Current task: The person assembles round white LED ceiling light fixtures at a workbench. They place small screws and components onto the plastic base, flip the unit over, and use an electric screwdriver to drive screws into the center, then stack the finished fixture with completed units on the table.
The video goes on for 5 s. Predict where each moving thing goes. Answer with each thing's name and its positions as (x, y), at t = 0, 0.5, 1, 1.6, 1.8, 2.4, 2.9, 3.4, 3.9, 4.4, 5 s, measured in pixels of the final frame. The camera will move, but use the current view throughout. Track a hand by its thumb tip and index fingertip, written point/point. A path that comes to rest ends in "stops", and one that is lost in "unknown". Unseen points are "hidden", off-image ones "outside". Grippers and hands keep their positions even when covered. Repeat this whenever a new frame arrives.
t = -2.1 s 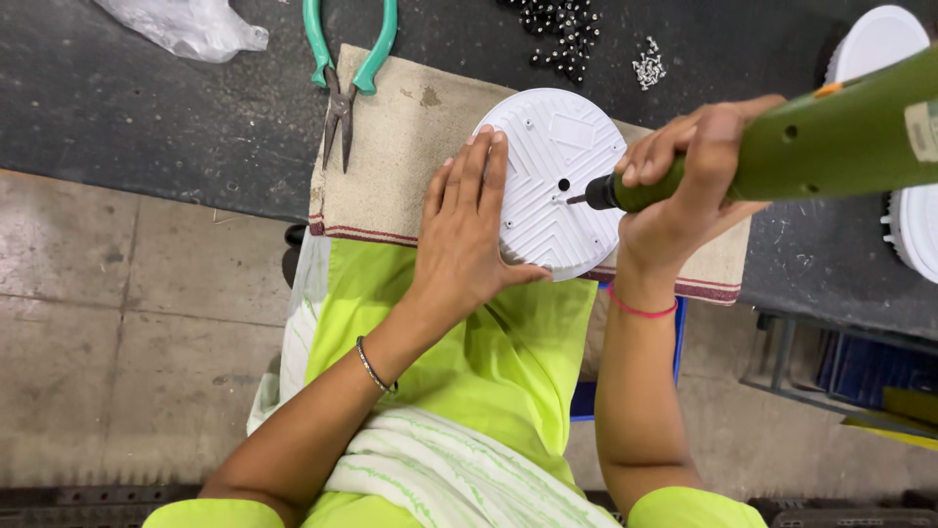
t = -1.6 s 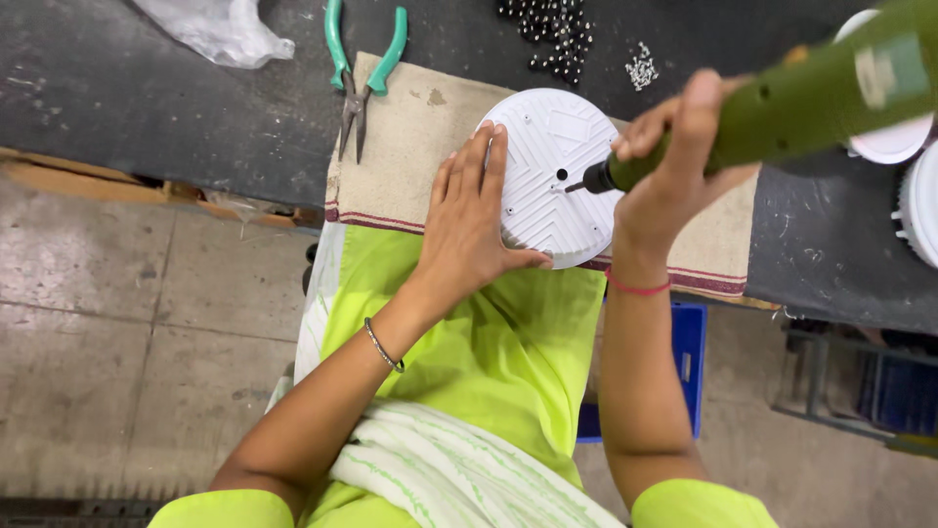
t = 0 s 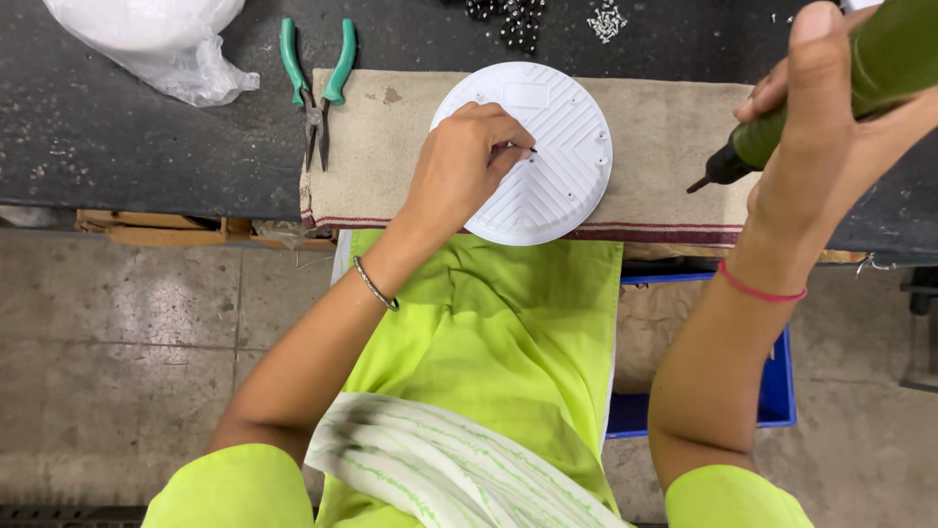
green electric screwdriver: (835, 91) (813, 87) (722, 22) outside outside outside outside (509, 16) (465, 21) outside outside
left hand: (519, 152)/(526, 142) (513, 169)/(529, 152) (502, 195)/(532, 155) (508, 206)/(539, 165) (512, 205)/(539, 165) (521, 207)/(540, 162) (523, 205)/(542, 164) (536, 179)/(514, 108) (576, 206)/(496, 101) (576, 215)/(490, 101) (500, 242)/(493, 229)
right hand: (812, 31)/(804, 79) (816, 23)/(811, 65) outside/(753, 42) (647, 17)/(652, 36) (644, 22)/(646, 40) (642, 24)/(648, 46) (623, 26)/(640, 31) outside/(663, 34) (660, 4)/(659, 38) (605, 13)/(623, 17) (704, 19)/(660, 27)

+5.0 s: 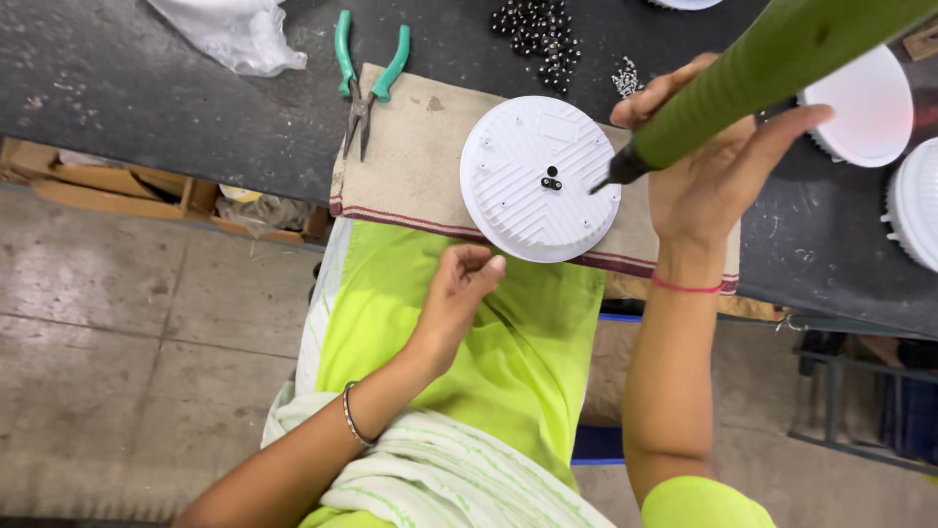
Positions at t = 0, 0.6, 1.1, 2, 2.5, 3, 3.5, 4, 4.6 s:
round white ribbed light housing: (541, 179) (467, 157) (466, 148) (559, 170) stops
green electric screwdriver: (755, 70) hidden hidden outside stops
small black cable clamp with screws: (551, 183) (489, 158) hidden hidden hidden hidden hidden hidden hidden
round white diffuser cover: hidden hidden hidden hidden outside outside (450, 138) (478, 156) (537, 188)
left hand: (498, 258)/(489, 246) (438, 216)/(433, 189) (397, 232)/(426, 214) (456, 178)/(486, 169) outside outside (331, 162)/(326, 139) (363, 166)/(357, 128) (471, 156)/(470, 129)
right hand: (719, 99)/(678, 97) (649, 147)/(624, 158) (637, 144)/(616, 155) (619, 150)/(631, 155) (638, 139)/(635, 138) (648, 141)/(644, 138) (535, 187)/(559, 146) (542, 193)/(549, 167) (606, 226)/(616, 206)

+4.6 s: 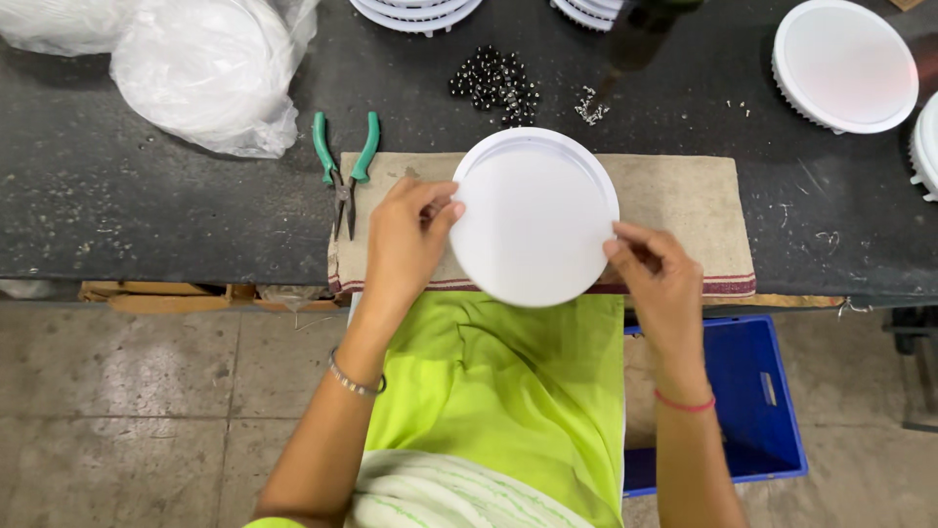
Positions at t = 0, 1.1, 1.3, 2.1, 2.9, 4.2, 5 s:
round white ribbed light housing: (535, 210) (535, 210) (535, 210) (510, 236) (517, 266) stops
round white diffuser cover: (531, 223) (531, 210) (531, 210) (509, 237) (518, 308) stops
left hand: (458, 207)/(453, 184) (443, 178)/(436, 152) (450, 145)/(445, 136) (481, 234)/(455, 168) (498, 307)/(509, 280) (484, 308)/(502, 287) (473, 309)/(500, 289)
right hand: (607, 246)/(614, 224) (619, 232)/(628, 211) (624, 234)/(634, 214) (576, 272)/(621, 202) (549, 301)/(547, 262) stops

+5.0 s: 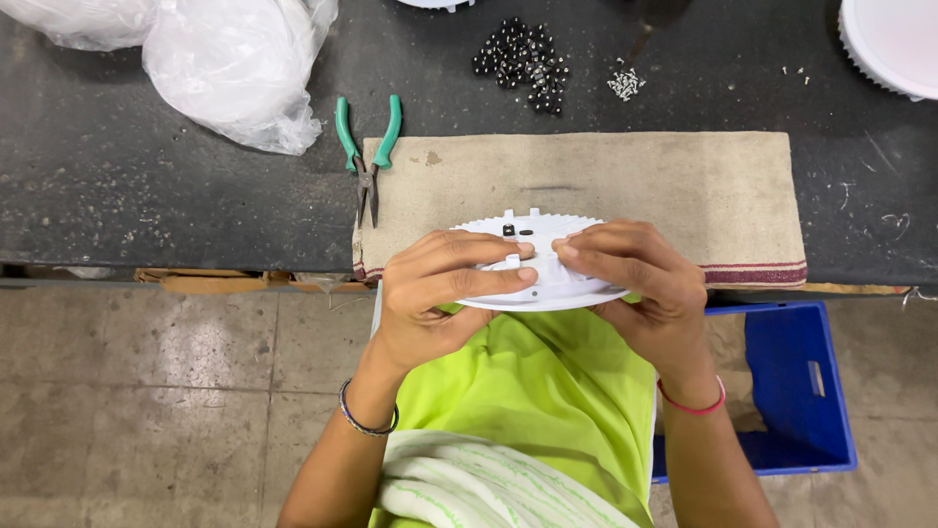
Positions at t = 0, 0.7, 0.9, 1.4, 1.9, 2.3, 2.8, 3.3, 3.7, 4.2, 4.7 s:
round white ribbed light housing: (536, 258) (541, 248) (544, 224) (493, 171) (548, 206) (569, 243) (566, 257) (561, 265) (567, 267) (569, 264) (569, 257)
round white diffuser cover: (536, 302) (543, 285) (547, 240) (496, 183) (550, 221) (572, 265) (566, 284) (562, 297) (565, 301) (567, 298) (572, 284)
small silver screw: hidden hidden hidden hidden hidden hidden (636, 85) (668, 176) (604, 291) (609, 284) (604, 273)
left hand: (497, 298)/(524, 278) (505, 286)/(535, 264) (507, 252)/(513, 225) (462, 174)/(441, 142) (512, 229)/(516, 199) (527, 271)/(575, 247) (522, 286)/(559, 257) (530, 288)/(542, 237) (552, 293)/(570, 232) (559, 291)/(576, 229) (552, 287)/(588, 253)
right hand: (571, 293)/(569, 254) (574, 282)/(578, 233) (567, 256)/(635, 177) (512, 226)/(598, 155) (622, 200)/(632, 171) (643, 82)/(648, 77) (645, 67)/(655, 61) (678, 175)/(674, 165) (624, 303)/(611, 284) (626, 294)/(623, 277) (621, 278)/(623, 259)

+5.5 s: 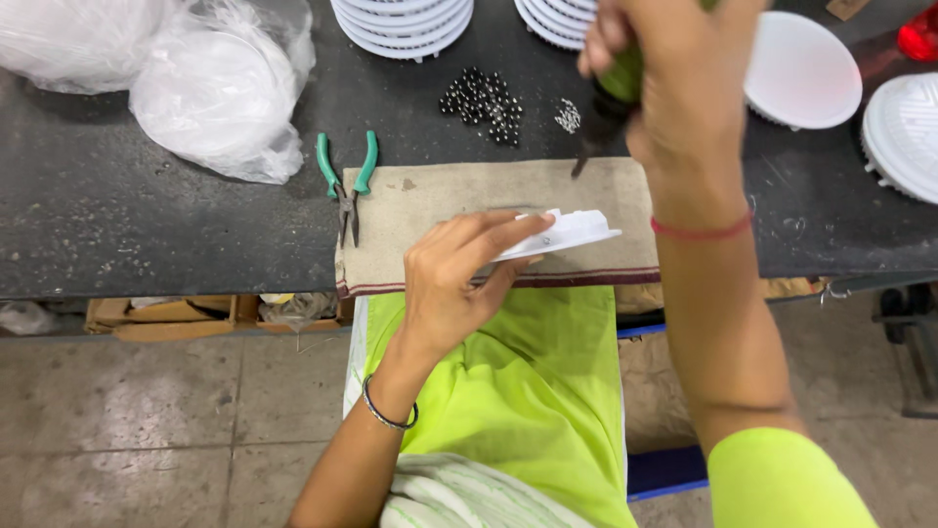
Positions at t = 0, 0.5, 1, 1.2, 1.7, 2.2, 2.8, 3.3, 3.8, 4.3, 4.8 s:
round white ribbed light housing: (535, 235) (537, 226) (536, 227) (537, 226) (530, 231) (531, 234) (493, 204) (519, 260) (501, 268) (517, 270) (534, 266)
green electric screwdriver: (630, 62) (768, 94) (763, 94) (765, 89) (755, 84) (765, 45) (612, 5) stops
small black cable clamp with screws: hidden hidden hidden hidden hidden hidden hidden hidden (500, 241) (508, 246) (528, 242)
round white diffuser cover: (538, 249) (539, 239) (539, 239) (540, 237) (532, 244) (534, 248) (493, 204) (519, 278) (505, 298) (519, 291) (538, 295)
left hand: (530, 257)/(541, 222) (534, 247)/(542, 211) (536, 248)/(546, 210) (533, 247)/(546, 210) (529, 244)/(519, 184) (524, 258)/(523, 206) (422, 211)/(401, 181) (499, 276)/(515, 245) (477, 298)/(494, 281) (486, 291)/(489, 271) (497, 295)/(534, 277)
right hand: outside/(644, 10) (741, 77)/(705, 143) (717, 65)/(691, 124) (712, 65)/(692, 128) (685, 75)/(682, 130) (714, 13)/(695, 65) (530, 246)/(538, 216) (550, 276)/(534, 234) (544, 313)/(598, 244) (703, 158)/(729, 144) (585, 136)/(587, 126)

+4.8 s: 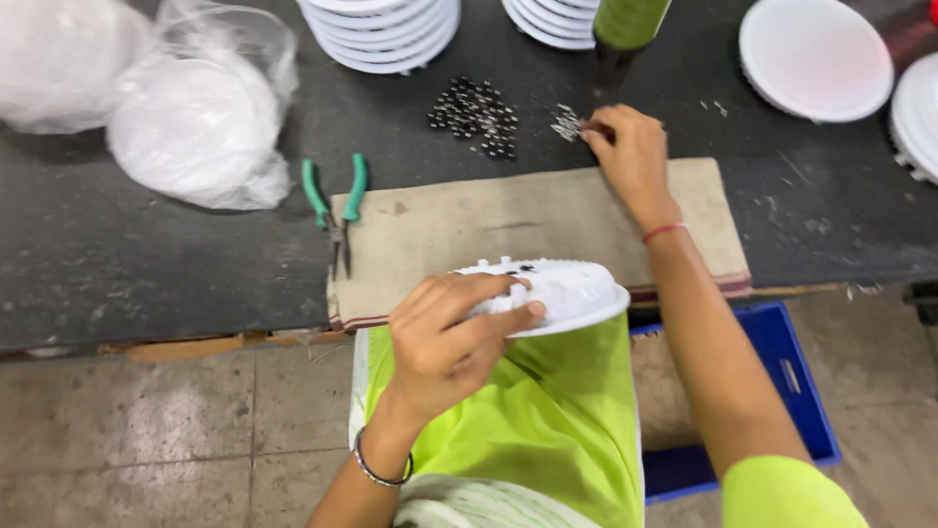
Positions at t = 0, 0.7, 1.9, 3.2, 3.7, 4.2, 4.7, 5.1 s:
round white ribbed light housing: (533, 295) (550, 287) (536, 315) (533, 269) (536, 265) (536, 264) (534, 262) (529, 275)
green electric screwdriver: (627, 23) (627, 23) hidden (647, 58) (811, 162) (805, 160) (810, 164) (767, 74)
small black cable clamp with screws: (526, 268) hidden (552, 284) hidden hidden hidden hidden hidden
round white diffuser cover: (539, 326) (557, 309) (543, 356) (536, 283) (538, 279) (539, 278) (537, 276) (531, 290)
small silver screw: hidden (588, 125) (611, 344) (544, 272) (550, 268) (552, 266) (562, 265) (537, 282)
left hand: (497, 324)/(533, 308) (515, 315)/(551, 293) (564, 345)/(579, 322) (526, 290)/(528, 264) (528, 286)/(533, 257) (530, 285)/(534, 252) (537, 275)/(501, 206) (508, 296)/(507, 255)
right hand: (587, 136)/(589, 126) (597, 127)/(598, 119) (631, 356)/(623, 345) outside/(642, 8) (759, 157)/(735, 196) (735, 138)/(719, 195) (708, 142)/(707, 192) (706, 37)/(705, 103)

